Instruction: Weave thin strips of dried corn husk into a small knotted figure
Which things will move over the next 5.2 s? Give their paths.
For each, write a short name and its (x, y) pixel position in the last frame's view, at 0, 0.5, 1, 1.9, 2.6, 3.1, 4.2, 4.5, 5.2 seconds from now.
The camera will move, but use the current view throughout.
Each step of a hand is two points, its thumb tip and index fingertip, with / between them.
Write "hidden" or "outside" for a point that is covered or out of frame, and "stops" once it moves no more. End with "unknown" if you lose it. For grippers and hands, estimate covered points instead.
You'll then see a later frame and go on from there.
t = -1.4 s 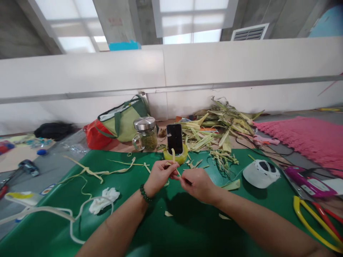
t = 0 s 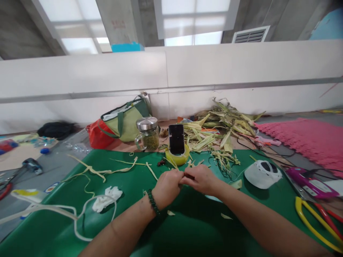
right hand: (179, 181)/(188, 182) (185, 179)/(194, 188) (186, 171)/(191, 182) (184, 170)/(189, 181) (186, 174)/(196, 182) (186, 174)/(198, 182) (188, 168)/(195, 181) (188, 167)/(194, 180) (181, 176)/(187, 186)

